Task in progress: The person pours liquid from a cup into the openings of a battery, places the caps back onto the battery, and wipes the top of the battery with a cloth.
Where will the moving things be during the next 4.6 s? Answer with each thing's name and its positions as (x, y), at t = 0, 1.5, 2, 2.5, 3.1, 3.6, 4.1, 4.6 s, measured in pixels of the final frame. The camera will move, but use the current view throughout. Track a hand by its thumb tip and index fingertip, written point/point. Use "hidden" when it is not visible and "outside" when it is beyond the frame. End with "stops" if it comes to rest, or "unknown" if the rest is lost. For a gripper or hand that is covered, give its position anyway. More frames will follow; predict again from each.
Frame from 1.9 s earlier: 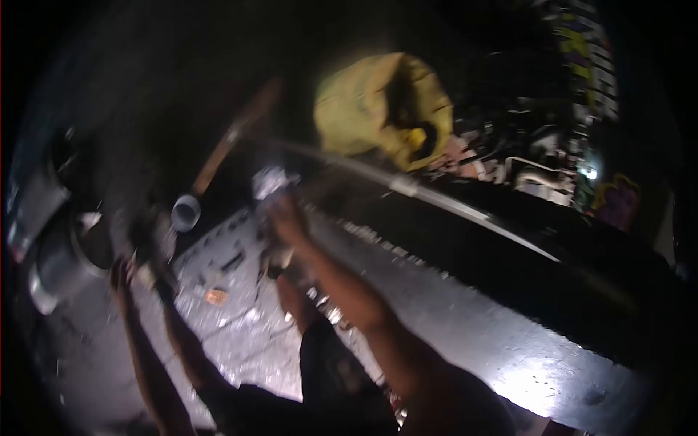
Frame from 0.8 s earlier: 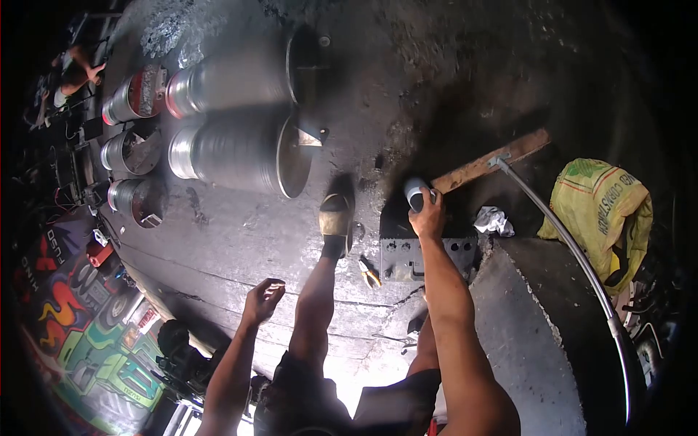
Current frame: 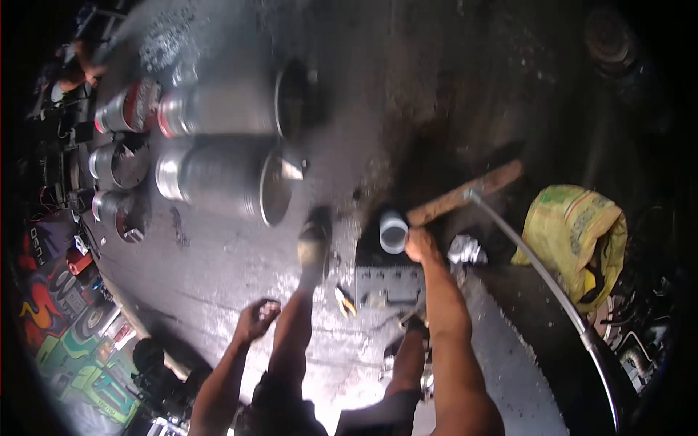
translucent white plastic cup: (394, 232) (146, 433) (107, 427) (83, 409) (57, 358) (40, 321) (23, 277) (21, 241)
left hand: (278, 307)/(277, 302) (169, 418)/(154, 400) (101, 420)/(103, 416) (79, 396)/(82, 395) (55, 354)/(59, 352) (37, 317)/(40, 318) (24, 275)/(22, 272) (20, 237)/(21, 234)
right hand: (405, 230)/(410, 235) outside/(137, 432) unknown

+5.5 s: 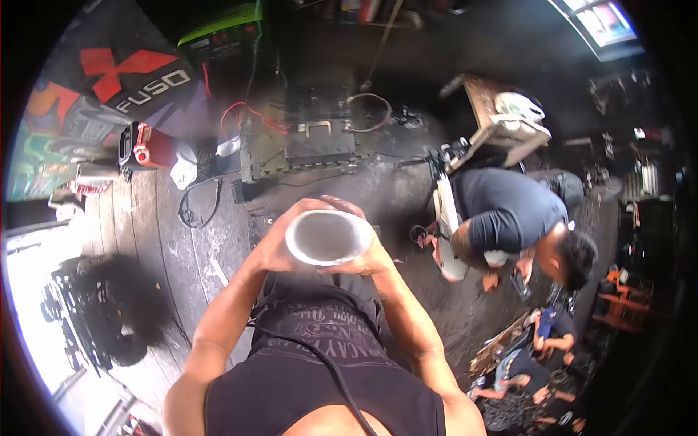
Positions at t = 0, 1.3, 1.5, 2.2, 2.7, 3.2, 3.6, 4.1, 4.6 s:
translucent white plastic cup: (327, 238) (330, 108) (324, 107) (318, 104) (318, 101) (310, 102) (315, 105) stops
left hand: (323, 263)/(330, 212) (328, 115)/(320, 98) (323, 115)/(314, 99) (322, 114)/(308, 100) (323, 108)/(310, 101) unknown
right hand: (324, 274)/(333, 201) (315, 121)/(332, 108) (312, 118)/(328, 108) (309, 117)/(321, 105) (310, 115)/(322, 104) (304, 112)/(314, 100) (308, 115)/(320, 104) stops

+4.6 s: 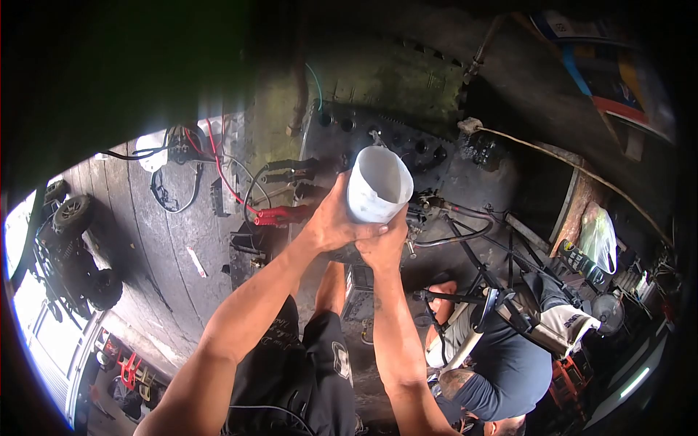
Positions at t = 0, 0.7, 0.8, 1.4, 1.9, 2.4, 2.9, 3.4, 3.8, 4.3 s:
translucent white plastic cup: (378, 185) (384, 185) (383, 184) (383, 186) (393, 199) (448, 194) (460, 129) (485, 124) (526, 253) outside
left hand: (382, 228)/(362, 173) (387, 228)/(366, 173) (387, 228)/(366, 174) (388, 230)/(364, 175) (387, 239)/(371, 177) (404, 253)/(384, 168) (318, 298)/(315, 272) (335, 310)/(333, 289) (342, 353)/(338, 317) (370, 414)/(346, 374)
right hand: (357, 216)/(389, 187) (363, 216)/(395, 187) (363, 216)/(395, 187) (361, 217)/(393, 189) (359, 223)/(401, 193) (405, 222)/(444, 171) (445, 163)/(449, 114) (466, 169)/(495, 119) (483, 295)/(550, 232) outside/(501, 423)

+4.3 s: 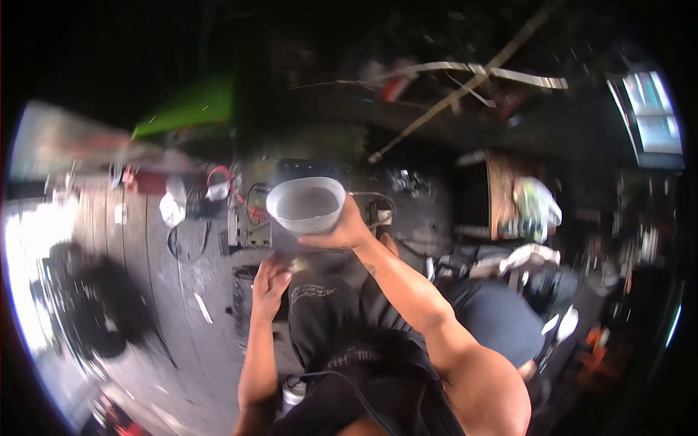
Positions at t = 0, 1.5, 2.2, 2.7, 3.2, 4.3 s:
translucent white plastic cup: (306, 206) (332, 159) (332, 138) (316, 139) (310, 145) (309, 147)
left hand: (291, 273)/(277, 248) (355, 187)/(312, 183) (344, 150)/(315, 154) (327, 134)/(308, 156) (319, 138)/(311, 160) (317, 138)/(313, 158)
right hand: (304, 239)/(310, 186) (351, 188)/(317, 166) (343, 154)/(327, 140) (324, 140)/(313, 138) (319, 148)/(307, 140) (322, 152)/(305, 142)

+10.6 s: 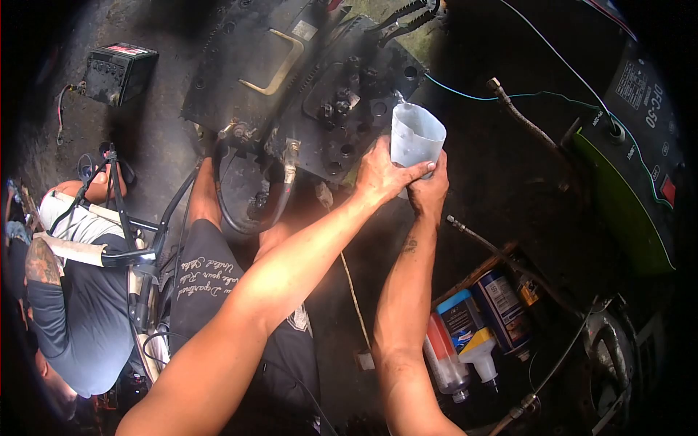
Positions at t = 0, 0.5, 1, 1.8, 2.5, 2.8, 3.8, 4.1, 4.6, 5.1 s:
translucent white plastic cup: (417, 136) (416, 136) (416, 136) (423, 139) (430, 132) (437, 143) (219, 76) (237, 43) (242, 53) (246, 53)
small black battery cap: hidden hidden hidden hidden hidden hidden (324, 110) (335, 112) (344, 173) (337, 172)
left hand: (430, 165)/(397, 144) (430, 164)/(395, 139) (430, 163)/(395, 140) (431, 171)/(396, 128) (434, 166)/(401, 120) (435, 179)/(402, 124) (251, 93)/(217, 45) (255, 63)/(213, 18) (235, 88)/(203, 35) (171, 154)/(151, 131)

